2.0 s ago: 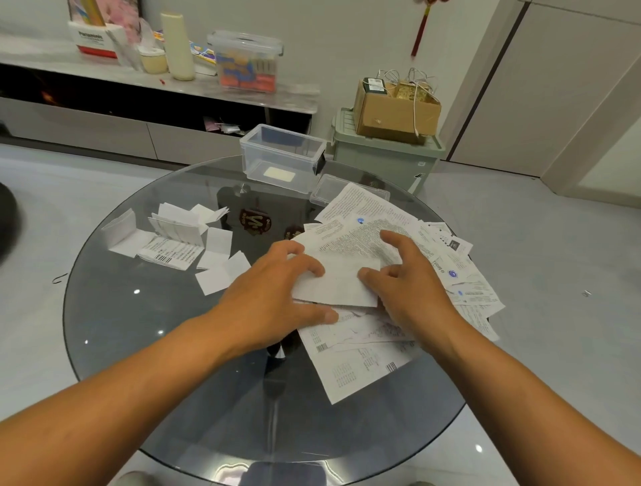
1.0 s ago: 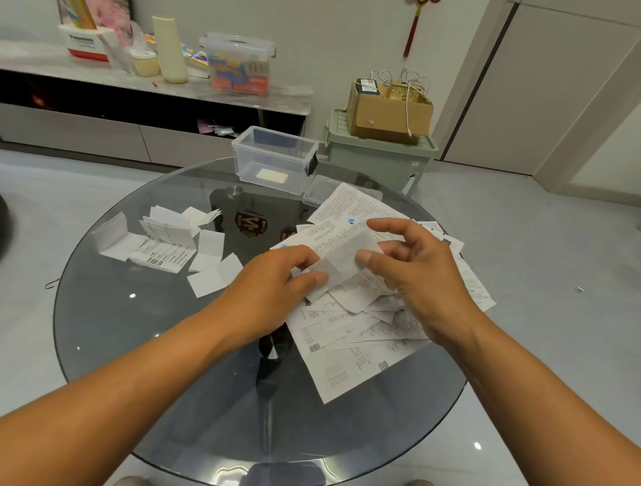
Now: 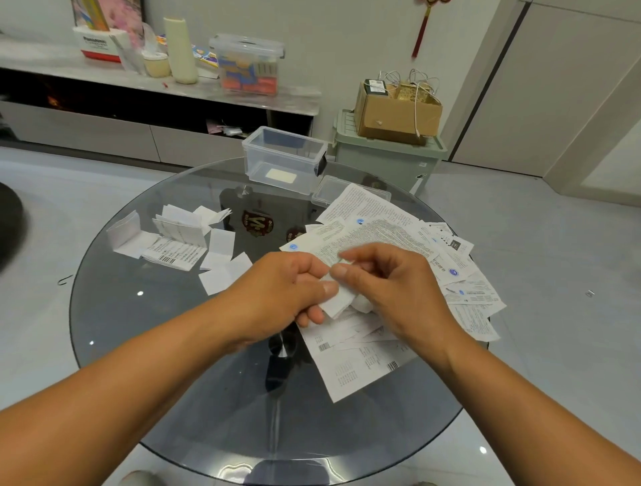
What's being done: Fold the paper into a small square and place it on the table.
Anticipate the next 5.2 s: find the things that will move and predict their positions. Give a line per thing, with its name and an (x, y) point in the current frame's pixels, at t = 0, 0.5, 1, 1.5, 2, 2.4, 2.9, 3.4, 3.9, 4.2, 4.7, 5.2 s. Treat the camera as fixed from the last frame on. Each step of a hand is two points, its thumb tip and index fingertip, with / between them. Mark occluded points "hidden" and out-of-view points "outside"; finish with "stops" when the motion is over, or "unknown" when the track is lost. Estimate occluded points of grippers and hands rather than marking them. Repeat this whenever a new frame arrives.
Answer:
folded white receipt bundle: (339, 296) (333, 266) (276, 309) (258, 290) (261, 290) (263, 290) (260, 285) (269, 288) (265, 294) (258, 290) (252, 298) (261, 290)
folded white paper slip: (225, 274) (232, 273) (244, 283) (265, 263) hidden hidden hidden hidden hidden hidden hidden hidden
folded white paper slip: (219, 248) (219, 248) (219, 248) (219, 248) (219, 248) (219, 248) (219, 248) (221, 247) (249, 256) (259, 277) hidden hidden
folded receipt with barcode: (177, 243) (177, 243) (177, 243) (177, 243) (177, 243) (177, 243) (177, 243) (177, 243) (177, 243) (177, 243) (183, 239) (223, 240)
left hand: (332, 286)/(333, 284) (240, 265)/(225, 245) (249, 291)/(238, 269) (255, 263)/(265, 256) (238, 290)/(265, 283) (260, 296)/(258, 282) (261, 293)/(263, 280) (225, 247)/(202, 248) (253, 265)/(239, 251) (253, 284)/(260, 276) (177, 230)/(177, 197) (222, 224)/(222, 227)
right hand: (337, 267)/(340, 257) (349, 252)/(346, 257) (291, 290)/(293, 291) (276, 282)/(284, 286) (272, 290)/(264, 238) (275, 288)/(260, 277) (280, 285)/(276, 281) (285, 281)/(282, 285) (280, 284)/(280, 285) (270, 284)/(274, 284) (263, 292)/(265, 298) (274, 289)/(275, 285)

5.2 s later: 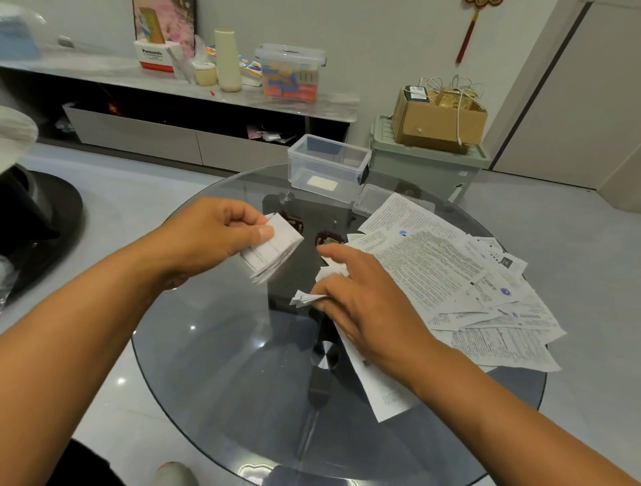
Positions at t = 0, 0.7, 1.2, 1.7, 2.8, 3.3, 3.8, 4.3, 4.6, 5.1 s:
folded white receipt bundle: (306, 299) (302, 301) (296, 303) (296, 303) (276, 308) (279, 288) (287, 285) (282, 287) (287, 279) (316, 239)
folded receipt with barcode: (271, 246) (300, 295) hidden hidden hidden hidden hidden hidden hidden hidden
folded white paper slip: (183, 237) (183, 237) (183, 237) (199, 246) hidden hidden hidden hidden hidden hidden
folded white paper slip: (228, 219) (228, 219) (228, 219) (228, 219) (226, 228) (242, 241) (274, 272) hidden hidden hidden
folded white paper slip: (257, 218) (257, 218) (257, 218) (257, 218) (257, 218) (257, 218) (257, 218) (262, 220) (264, 214) (306, 234)
left hand: (271, 231)/(272, 234) (296, 330)/(304, 310) (270, 259)/(265, 244) (189, 229)/(189, 236) (232, 205)/(220, 173) (254, 260)/(244, 236) (277, 289)/(293, 278) (265, 204)/(236, 188) (269, 217)/(261, 226) (301, 249)/(317, 238)
right hand: (319, 299)/(319, 295) (311, 305)/(315, 300) (299, 301)/(316, 304) (301, 302)/(312, 305) (283, 308)/(295, 311) (285, 293)/(299, 303) (291, 288)/(303, 288) (286, 287)/(293, 287) (290, 277)/(297, 282) (320, 240)/(323, 237)

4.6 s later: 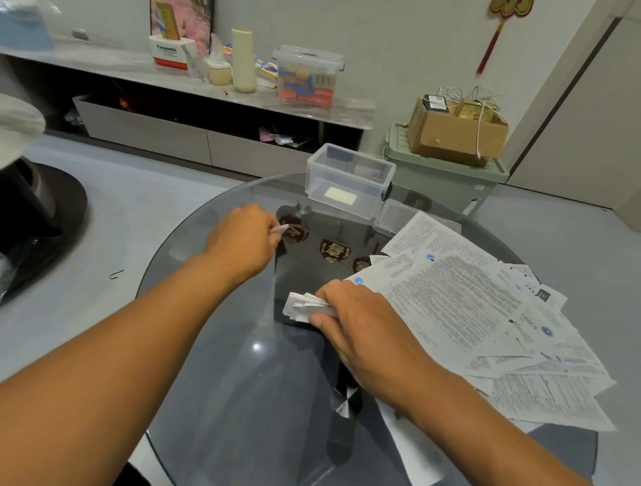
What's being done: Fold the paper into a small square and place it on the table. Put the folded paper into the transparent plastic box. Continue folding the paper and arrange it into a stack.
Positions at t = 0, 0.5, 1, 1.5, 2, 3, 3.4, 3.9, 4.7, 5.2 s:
folded white receipt bundle: (306, 308) (340, 264) (339, 279) (371, 204) (282, 243) (281, 244) (275, 236) (270, 241) stops
folded white paper slip: (279, 229) (328, 258) hidden hidden hidden hidden hidden hidden hidden hidden
open transparent plastic box: (350, 179) (350, 179) (356, 182) (330, 202) (295, 246) (291, 233) (289, 229) (286, 223) stops
printed receipt with blue stamp: (446, 302) (446, 302) (446, 302) (446, 302) (446, 302) (446, 302) (446, 302) (446, 302) (442, 295) (418, 353)
left hand: (285, 233)/(276, 243) (322, 276)/(340, 264) (335, 190)/(352, 149) (309, 205)/(309, 199) (274, 267)/(271, 196) (268, 247)/(257, 235) (265, 242)/(261, 199) (265, 249)/(249, 192) (375, 337)/(399, 264) (368, 348)/(376, 351)
right hand: (310, 308)/(318, 314) (345, 268)/(348, 265) (352, 282)/(351, 283) (371, 214)/(371, 223) (301, 232)/(302, 243) (267, 222)/(275, 241) (282, 202)/(286, 221) (370, 203)/(361, 196) (415, 319)/(404, 324) (435, 406)/(419, 341)

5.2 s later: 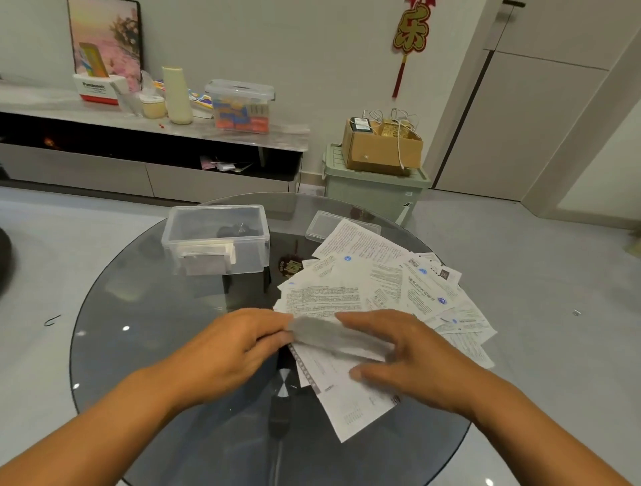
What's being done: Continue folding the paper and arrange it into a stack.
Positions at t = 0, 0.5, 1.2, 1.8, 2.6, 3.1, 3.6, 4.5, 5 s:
printed receipt with blue stamp: (335, 331) (326, 302) (337, 307) (310, 327) (311, 326) (237, 290) (227, 292) stops
white receipt with dark stripe: (325, 368) (325, 368) (325, 368) (325, 368) (325, 368) (339, 371) (343, 354) (339, 348) (320, 325)
left hand: (294, 334)/(306, 337) (317, 330)/(299, 268) (316, 338)/(320, 309) (312, 333)/(310, 314) (304, 330)/(299, 325) (283, 324)/(266, 286) (294, 297)/(306, 259) (307, 388)/(322, 323) (319, 350)/(308, 278)
right hand: (353, 371)/(336, 321) (317, 329)/(354, 270) (370, 291)/(370, 263) (335, 346)/(318, 309) (321, 341)/(326, 320) (329, 409)/(319, 340) (343, 389)/(338, 356) (346, 357)/(343, 333) (325, 343)/(340, 288)

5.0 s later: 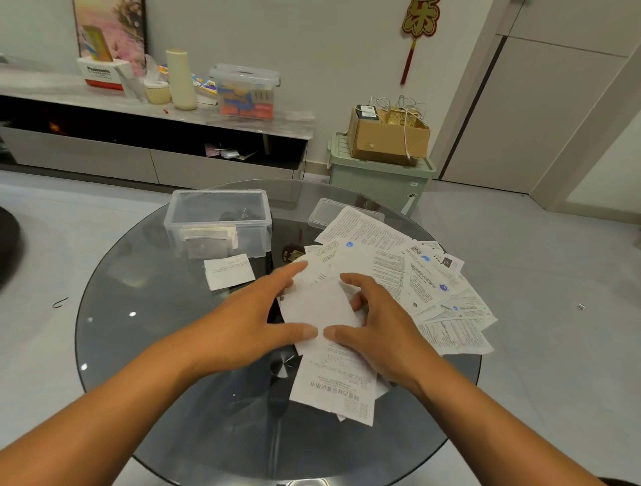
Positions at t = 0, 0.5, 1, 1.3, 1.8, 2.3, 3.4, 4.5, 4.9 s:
white receipt with dark stripe: (319, 306) (328, 310) (312, 313) (310, 307) (308, 297) (308, 299) (192, 289) stops
white printed receipt: (335, 382) (335, 382) (335, 382) (335, 382) (335, 382) (335, 382) (302, 381) (305, 350) (313, 309)
left hand: (318, 332)/(309, 262) (312, 328)/(310, 322) (302, 324)/(285, 309) (304, 329)/(298, 299) (305, 302)/(311, 275) (306, 302)/(299, 253) (300, 346)/(310, 324) (312, 372)/(300, 323) (304, 330)/(307, 311)
right hand: (325, 326)/(341, 273) (346, 336)/(340, 282) (317, 313)/(341, 300) (318, 301)/(341, 307) (313, 293)/(324, 261) (318, 291)/(319, 289) (345, 369)/(326, 340) (313, 339)/(347, 338) (334, 304)/(334, 310)

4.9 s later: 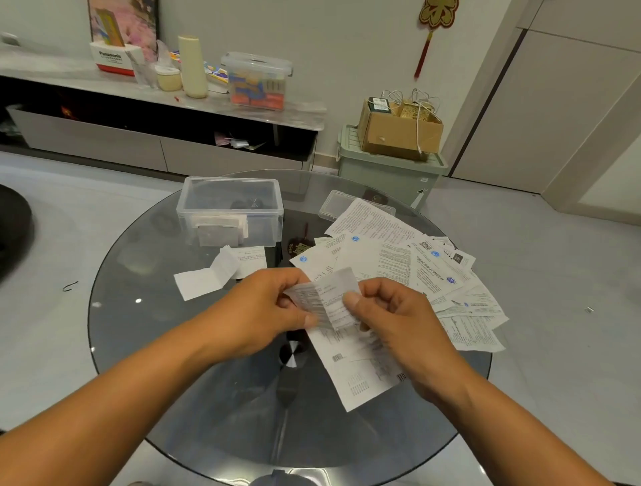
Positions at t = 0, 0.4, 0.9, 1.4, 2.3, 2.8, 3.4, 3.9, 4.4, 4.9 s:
white receipt with dark stripe: (208, 276) (208, 276) (198, 266) (192, 261) (241, 254) (253, 256) stops
white printed receipt: (325, 300) (341, 310) (337, 291) (252, 261) hidden hidden (238, 263) stops
long receipt with blue stamp: (376, 263) (376, 263) (376, 263) (376, 263) (358, 267) (380, 270) (365, 316) (378, 288) (374, 294) (353, 290)
left hand: (315, 321)/(319, 302) (341, 332)/(337, 260) (281, 264)/(248, 229) (192, 263)/(183, 227) (265, 281)/(266, 282) (318, 280)/(295, 227) (344, 361)/(350, 315) (340, 302)/(344, 292) (351, 324)/(345, 291) (345, 331)/(349, 252)
right hand: (347, 296)/(346, 302) (335, 310)/(347, 308) (352, 291)/(363, 268) (272, 258)/(276, 240) (321, 256)/(319, 231) (381, 306)/(377, 312) (381, 343)/(374, 331) (365, 311)/(387, 255) (379, 282)/(400, 251) (364, 293)/(348, 272)

